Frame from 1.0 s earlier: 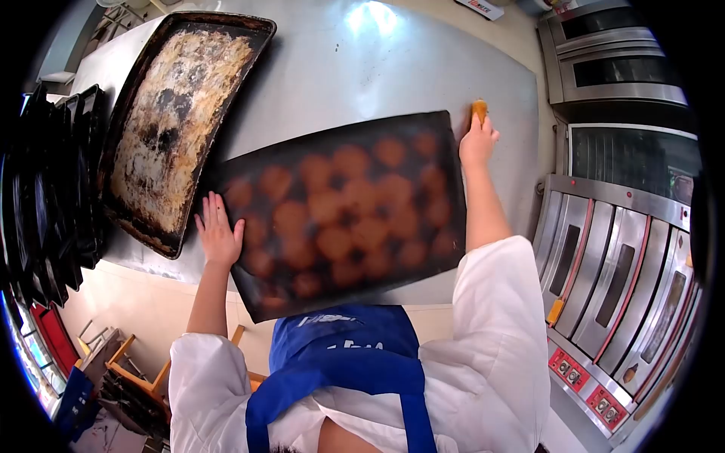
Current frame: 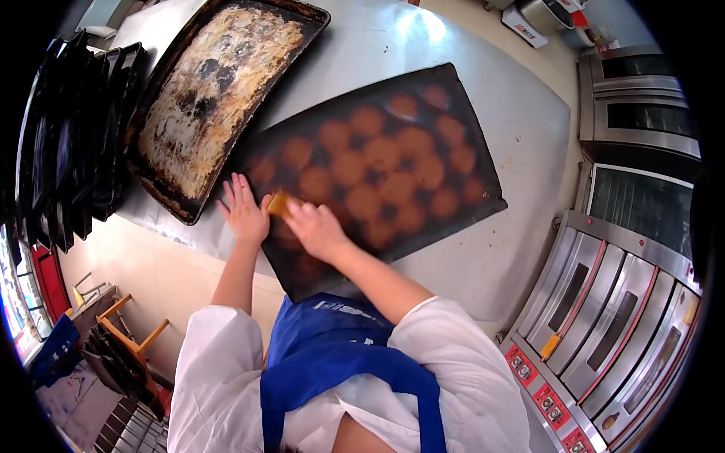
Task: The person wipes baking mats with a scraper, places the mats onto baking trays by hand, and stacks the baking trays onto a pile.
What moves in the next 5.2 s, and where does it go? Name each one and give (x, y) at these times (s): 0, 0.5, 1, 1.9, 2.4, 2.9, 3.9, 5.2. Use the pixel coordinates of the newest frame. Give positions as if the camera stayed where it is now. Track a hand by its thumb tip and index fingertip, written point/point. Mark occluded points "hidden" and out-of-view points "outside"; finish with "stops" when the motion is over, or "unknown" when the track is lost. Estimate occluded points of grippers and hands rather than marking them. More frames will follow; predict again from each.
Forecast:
black baking mat with brown spots: (365, 179) (346, 178) (346, 180) (340, 187) (347, 193) (334, 209) (137, 155) (209, 124)
worn metal baking tray: (213, 96) (213, 96) (213, 96) (213, 96) (213, 96) (213, 96) (213, 96) (216, 127)
orange scraper: (281, 206) (374, 129) (377, 81) (419, 132) (430, 171) (500, 160) stops
left hand: (266, 195)/(238, 175) (253, 236)/(235, 231) (273, 256)/(269, 268) (273, 254)/(272, 266) (255, 267)/(253, 278) (273, 307)/(274, 307) (70, 334)/(68, 328) (178, 243)/(182, 236)
right hand: (302, 217)/(301, 209) (380, 160)/(374, 144) (365, 104)/(364, 95) (406, 158)/(404, 141) (436, 196)/(428, 178) (472, 206)/(480, 204) unknown

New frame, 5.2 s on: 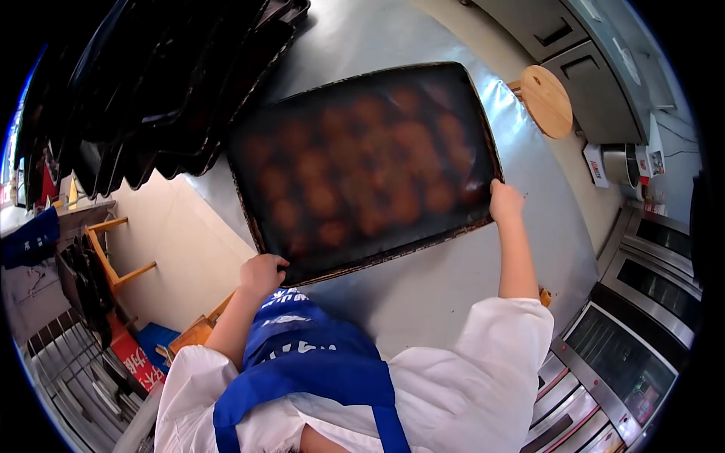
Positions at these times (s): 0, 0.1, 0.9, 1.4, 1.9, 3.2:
black baking mat with brown spots: (362, 170) (363, 178) (357, 183) (366, 187) (361, 195) hidden
worn metal baking tray: (362, 172) (364, 180) (362, 189) (362, 189) (364, 195) hidden
left hand: (281, 272)/(286, 264) (276, 276)/(281, 268) (281, 288)/(284, 225) (290, 286)/(284, 234) (281, 282)/(286, 288) unknown
right hand: (498, 190)/(497, 191) (497, 209)/(497, 209) (287, 155)/(289, 138) (450, 127)/(465, 113) (497, 210)/(501, 213) (155, 302)/(135, 198)

